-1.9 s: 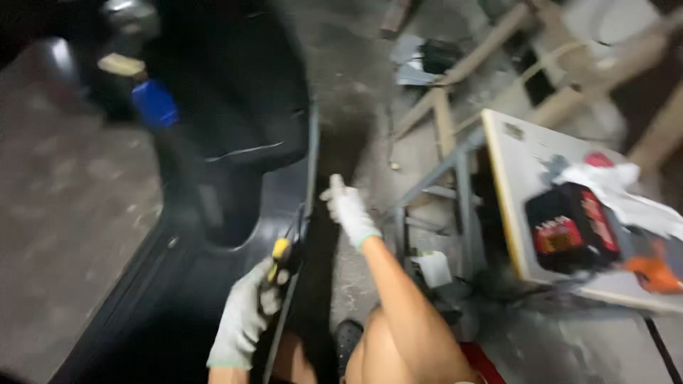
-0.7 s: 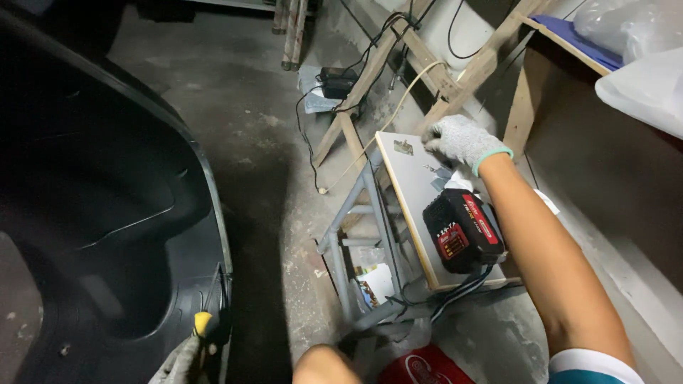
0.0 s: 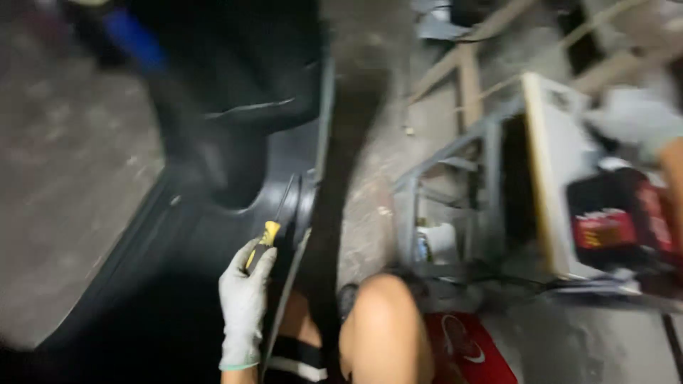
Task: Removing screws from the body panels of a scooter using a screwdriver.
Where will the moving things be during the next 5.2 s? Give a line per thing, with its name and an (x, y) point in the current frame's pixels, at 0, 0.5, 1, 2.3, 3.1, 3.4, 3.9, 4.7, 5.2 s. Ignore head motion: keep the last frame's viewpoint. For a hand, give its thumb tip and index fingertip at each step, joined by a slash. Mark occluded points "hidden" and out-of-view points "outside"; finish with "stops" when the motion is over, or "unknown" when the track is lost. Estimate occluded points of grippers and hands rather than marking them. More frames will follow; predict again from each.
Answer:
yellow and black screwdriver: (270, 231) (172, 240) (217, 279) (157, 209) (147, 168) (148, 165) (146, 159) (157, 157) (164, 158)
small metal screw: hidden hidden (254, 173) (185, 144) (187, 119) (189, 120) (183, 120) (184, 113) (184, 113)
left hand: (271, 252)/(262, 241) (184, 280)/(167, 261) (194, 333)/(190, 301) (125, 229)/(125, 235) (110, 182)/(103, 192) (110, 176)/(104, 186) (115, 172)/(102, 173) (117, 177)/(128, 177) (138, 180)/(132, 175)
right hand: (580, 112)/(598, 110) (388, 190)/(376, 185) (272, 171)/(261, 167) (190, 144)/(182, 146) (192, 129)/(182, 124) (194, 127)/(184, 124) (168, 130)/(175, 138) (174, 125)/(171, 127) (186, 125)/(180, 123)

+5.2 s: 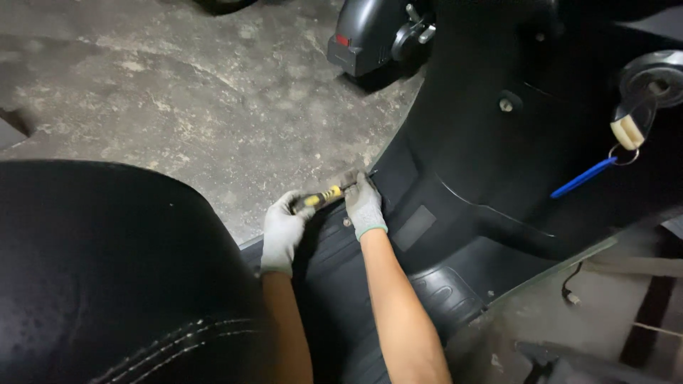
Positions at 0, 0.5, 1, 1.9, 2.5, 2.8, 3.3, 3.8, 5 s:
left hand: (313, 205)/(309, 195) (318, 201)/(315, 197) (307, 193)/(309, 196) (299, 190)/(310, 205) (312, 197)/(306, 184) (306, 194)/(316, 203) (309, 193)/(318, 201) (307, 191)/(312, 195) (310, 193)/(300, 180)
right hand: (362, 173)/(358, 167) (362, 173)/(352, 170) (363, 169)/(355, 167) (358, 172)/(346, 175) (355, 175)/(348, 170) (358, 170)/(350, 169) (358, 168)/(348, 173) (355, 170)/(345, 173) (335, 168)/(322, 182)

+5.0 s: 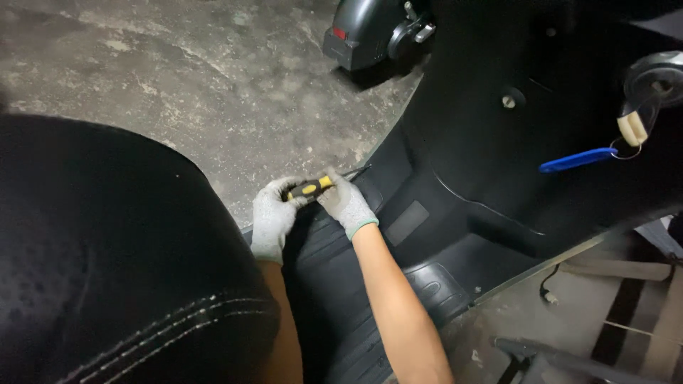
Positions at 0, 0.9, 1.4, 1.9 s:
left hand: (308, 192)/(298, 178) (296, 177)/(315, 196) (315, 189)/(308, 170) (318, 189)/(313, 183)
right hand: (333, 166)/(318, 179) (343, 152)/(335, 163) (342, 153)/(330, 153) (359, 147)/(339, 154)

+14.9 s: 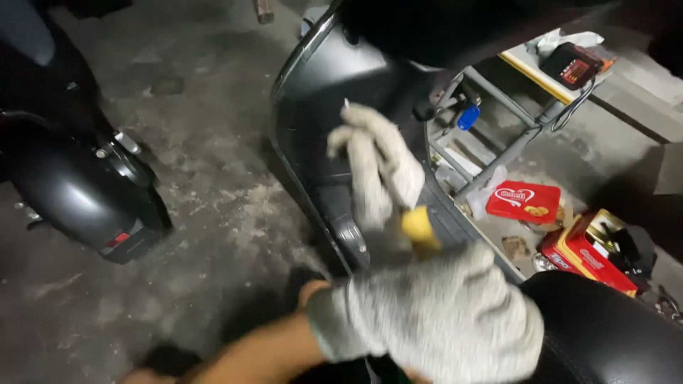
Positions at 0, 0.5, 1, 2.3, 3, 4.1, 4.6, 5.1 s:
yellow and black screwdriver: (418, 226) (416, 169) (432, 130) (469, 152) (473, 157) (473, 167) (482, 160) (457, 131)
small metal screw: (346, 105) (344, 51) (331, 44) hidden hidden hidden hidden hidden
left hand: (481, 338)/(503, 316) (497, 259)/(514, 238) (466, 238)/(473, 223) (556, 238)/(597, 207) (418, 139)/(436, 116) (439, 151)/(458, 126) (428, 132)/(453, 110) (407, 115)/(428, 93)
right hand: (354, 157)/(358, 122) (354, 99)/(368, 56) (456, 133)/(465, 89) (639, 212)/(605, 243) (591, 223)/(577, 259) (552, 267)/(621, 230) (577, 320)/(647, 268) (543, 243)/(609, 210)

